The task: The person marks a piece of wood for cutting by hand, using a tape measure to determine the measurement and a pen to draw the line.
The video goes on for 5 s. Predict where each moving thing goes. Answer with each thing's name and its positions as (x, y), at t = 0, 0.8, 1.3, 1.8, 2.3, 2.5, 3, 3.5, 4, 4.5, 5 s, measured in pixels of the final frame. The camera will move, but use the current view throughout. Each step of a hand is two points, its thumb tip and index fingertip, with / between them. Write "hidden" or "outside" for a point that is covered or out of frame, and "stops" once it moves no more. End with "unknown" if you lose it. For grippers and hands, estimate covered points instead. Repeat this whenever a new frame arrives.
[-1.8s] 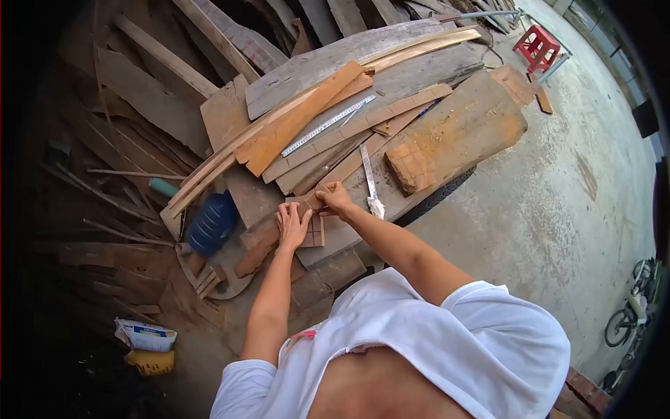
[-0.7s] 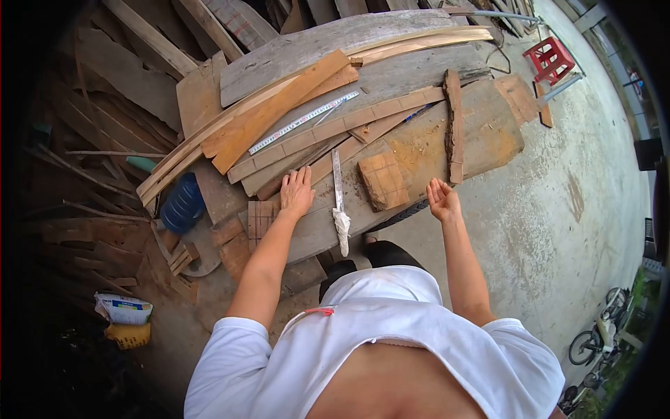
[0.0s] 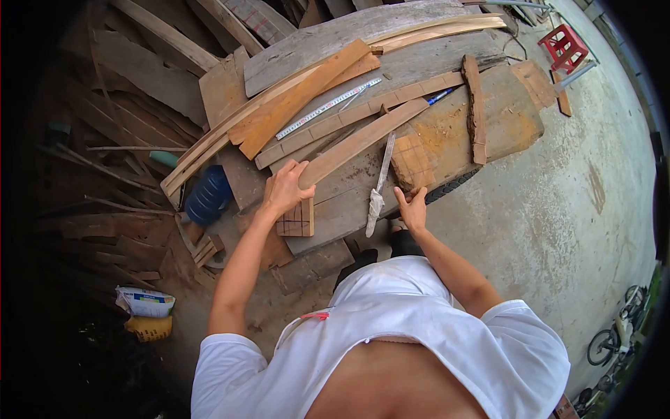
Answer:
long plain wooden slat: (361, 139) (329, 204) (344, 186) (364, 154) (368, 149) (386, 142) (374, 145) (363, 161) (326, 197) (341, 196) (342, 194)
knife with cloth-wrapped handle: (379, 186) (414, 175) (449, 147) (449, 155) stops
slim ballpoint pen: (353, 100) (353, 100) (353, 100) (353, 100) (353, 100) (349, 101) (356, 105) (370, 141) (352, 199) (360, 182) (311, 108)
left hand: (312, 188)/(305, 161) (288, 244)/(310, 249) (305, 238)/(315, 242) (316, 227)/(309, 202) (324, 215)/(318, 185) (339, 193)/(340, 163) (340, 184)/(336, 165) (320, 201)/(319, 215) (270, 230)/(255, 207) (276, 220)/(272, 214) (275, 222)/(270, 223)
right hand: (396, 188)/(411, 195) (402, 199)/(408, 196) (445, 152)/(460, 143) (434, 103)/(430, 100) (369, 91)/(361, 91) (357, 92)/(355, 92) (364, 120)/(357, 101) (364, 145)/(375, 145) (362, 202)/(347, 188) (370, 195)/(358, 176) (318, 108)/(313, 103)

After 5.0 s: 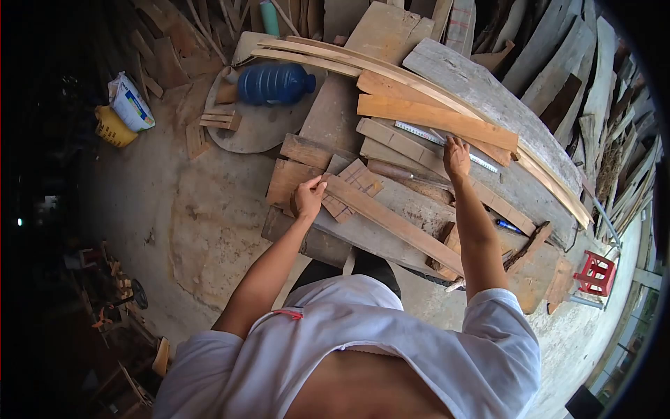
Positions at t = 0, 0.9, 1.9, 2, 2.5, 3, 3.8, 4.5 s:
long plain wooden slat: (400, 226) (401, 234) (385, 237) (385, 237) (385, 237) (385, 237) (398, 228) (399, 228)
slim ballpoint pen: (443, 138) (370, 212) (364, 221) (364, 224) (340, 237) (346, 237) (390, 226) (389, 224)
white measuring tape strip: (450, 146) (384, 216) (367, 224) (367, 224) (367, 224) (367, 224) (384, 219) (382, 216)
left hand: (325, 184)/(318, 177) (318, 180)/(317, 178) (345, 231)/(349, 227) (343, 239)/(347, 233) (333, 257)/(347, 243) (335, 250)/(334, 243) (328, 176)/(325, 175) (325, 185)/(321, 184)
right hand: (447, 144)/(447, 137) (380, 215)/(379, 211) (363, 214)/(349, 209) (365, 218)/(351, 213) (353, 219)/(340, 230) (363, 236)/(361, 229) (386, 231)/(382, 219) (385, 229)/(381, 218)

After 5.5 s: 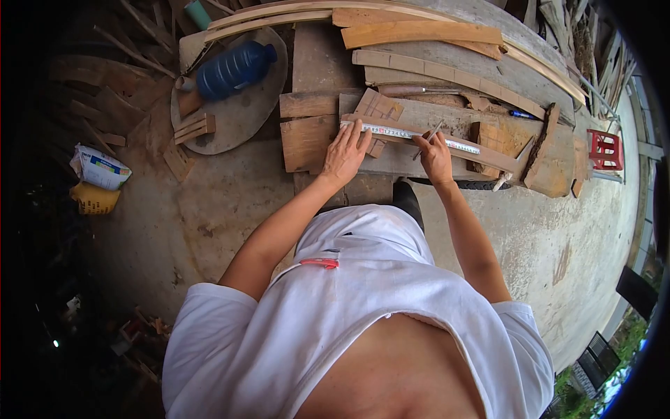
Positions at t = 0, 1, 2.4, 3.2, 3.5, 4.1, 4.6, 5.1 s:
slim ballpoint pen: (428, 139) (417, 130) (405, 128) (405, 129) (405, 131) (405, 129) (456, 143) (449, 135)
left hand: (356, 146)/(362, 126) (367, 147)/(375, 129) stops
right hand: (424, 147)/(415, 138) (400, 120)/(398, 123) (392, 123)/(394, 124) (392, 125)/(394, 124) (392, 125)/(394, 124) (391, 122)/(393, 122) (440, 130)/(437, 131) (432, 128)/(433, 131)

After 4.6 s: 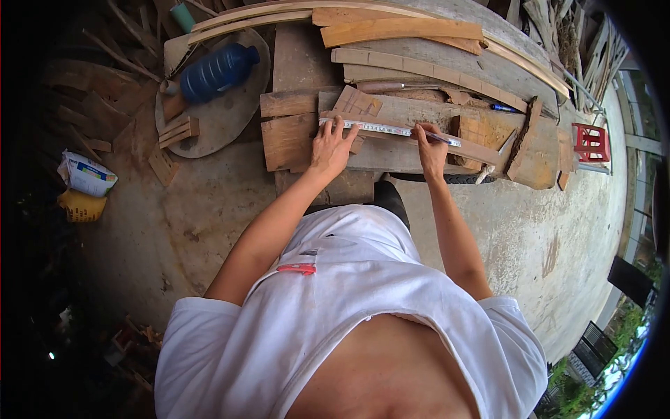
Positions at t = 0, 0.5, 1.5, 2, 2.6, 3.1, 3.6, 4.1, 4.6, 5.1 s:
slim ballpoint pen: (435, 136) (428, 129) (426, 129) (423, 128) (423, 125) (450, 127) (461, 140) stops
right hand: (418, 124)/(416, 125) (411, 122)/(412, 125) (412, 123)/(413, 126) (408, 125)/(410, 126) (408, 122)/(410, 124) (434, 117)/(432, 120) (446, 134)/(445, 137) stops

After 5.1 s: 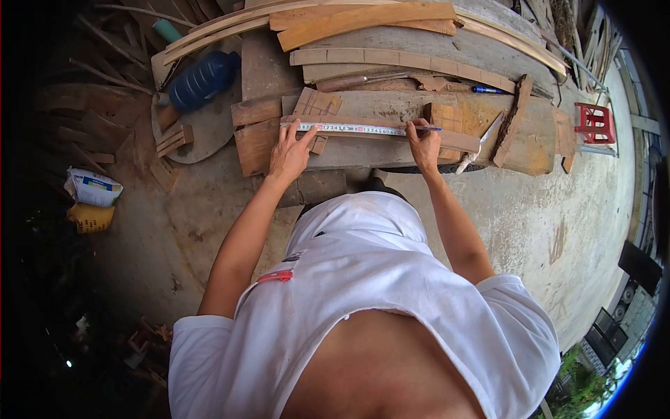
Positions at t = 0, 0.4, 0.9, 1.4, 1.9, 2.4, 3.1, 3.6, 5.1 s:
slim ballpoint pen: (424, 128) (425, 127) (429, 125) (461, 142) (453, 140) (436, 149) (508, 166) (511, 153) (512, 161)
white measuring tape strip: (359, 129) (359, 128) (359, 128) (359, 129) (360, 129) (360, 129) (451, 143) (455, 137) (456, 141)
right hand: (409, 123)/(410, 125) (409, 120)/(411, 122) (411, 121)/(412, 123) (444, 131)/(444, 133) (438, 131)/(438, 132) (433, 138)/(431, 130) (506, 157)/(506, 155) (508, 145)/(507, 144) (508, 153)/(508, 151)

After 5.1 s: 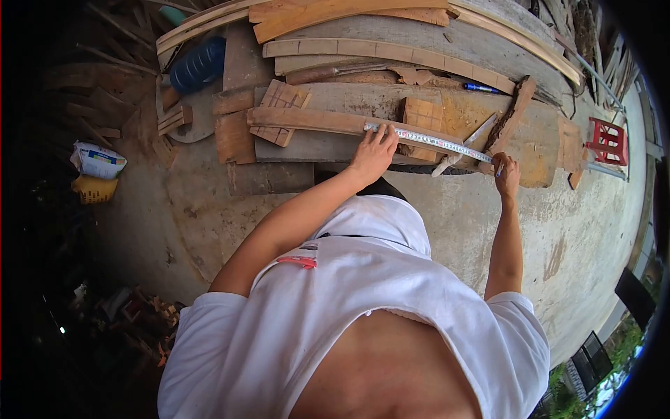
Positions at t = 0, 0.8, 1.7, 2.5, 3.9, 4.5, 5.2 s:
slim ballpoint pen: (499, 169) (437, 136) (431, 136) (474, 148) (467, 148) (498, 165) (471, 166)
right hand: (495, 159)/(496, 158) (421, 126)/(416, 126) (416, 127)/(415, 127) (459, 132)/(453, 135) (453, 136)/(452, 137) (489, 150)/(484, 150) (466, 155)/(466, 154)

